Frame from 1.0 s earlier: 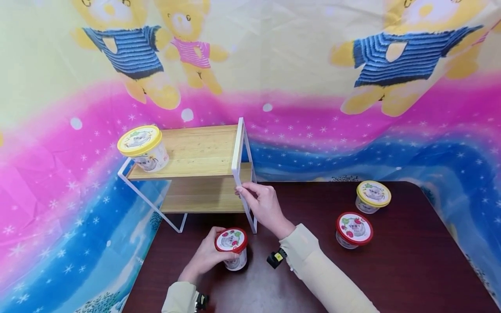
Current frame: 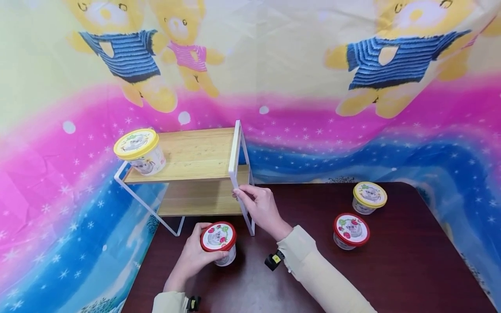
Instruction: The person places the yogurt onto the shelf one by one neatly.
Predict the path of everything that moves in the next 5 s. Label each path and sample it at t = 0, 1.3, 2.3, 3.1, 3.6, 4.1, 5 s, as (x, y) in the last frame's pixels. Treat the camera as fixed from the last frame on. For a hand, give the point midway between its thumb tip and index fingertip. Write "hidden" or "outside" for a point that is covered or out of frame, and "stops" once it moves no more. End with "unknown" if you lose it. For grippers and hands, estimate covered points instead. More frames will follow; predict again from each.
yogurt cup with red lid: (220, 243) (208, 243) (197, 236) (187, 232) (182, 227) (178, 222) (175, 214)
left hand: (222, 239) (210, 240) (198, 232) (187, 228) (180, 221) (175, 216) (174, 209)

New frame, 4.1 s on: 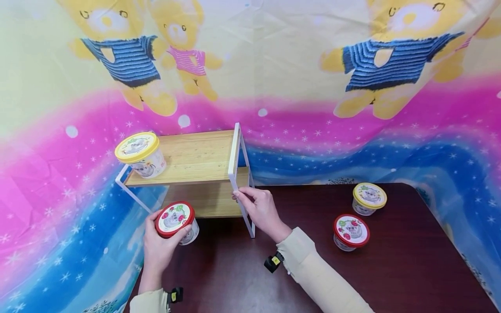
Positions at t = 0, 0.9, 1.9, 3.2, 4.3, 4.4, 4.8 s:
yogurt cup with red lid: (178, 223) (175, 216) (172, 204) (172, 198) stops
left hand: (176, 218) (174, 211) (171, 199) (170, 193) stops

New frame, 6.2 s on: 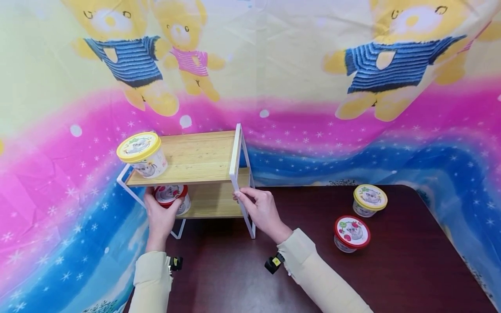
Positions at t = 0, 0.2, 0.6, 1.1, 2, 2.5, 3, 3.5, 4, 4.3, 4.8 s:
left hand: (168, 190) (167, 189) (164, 190) (160, 193) (137, 201) (128, 191) (120, 178) (125, 175) (128, 177) stops

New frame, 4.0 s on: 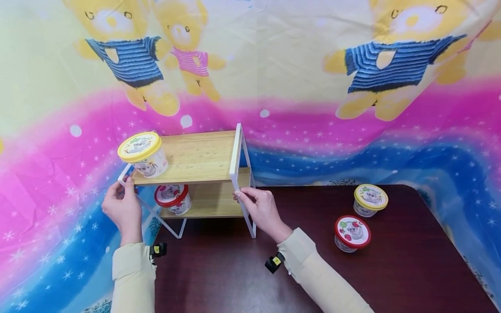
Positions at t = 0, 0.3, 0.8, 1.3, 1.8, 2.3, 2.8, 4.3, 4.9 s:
right hand: (237, 194) (237, 194) (237, 194) (246, 194) (251, 192) (258, 190) (267, 191) (294, 188) (305, 189)

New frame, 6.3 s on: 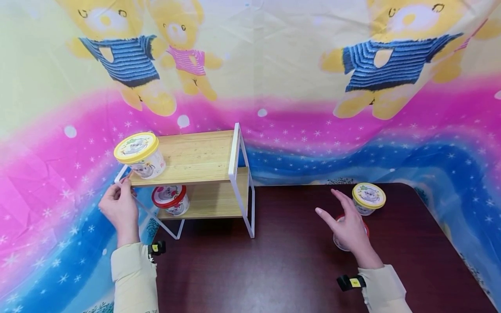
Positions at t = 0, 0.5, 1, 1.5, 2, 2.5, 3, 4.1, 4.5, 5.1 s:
right hand: (329, 200) (342, 203) (350, 207) (354, 213) (351, 221) (352, 227) stops

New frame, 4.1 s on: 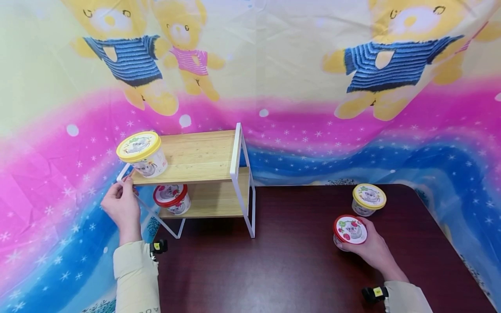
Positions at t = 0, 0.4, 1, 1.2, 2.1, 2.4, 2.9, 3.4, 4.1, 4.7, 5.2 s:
yogurt cup with red lid: (349, 233) (350, 233) (351, 233) (353, 231) (347, 225) (342, 223) (338, 222) (333, 221) (321, 225) (314, 226) (309, 226)

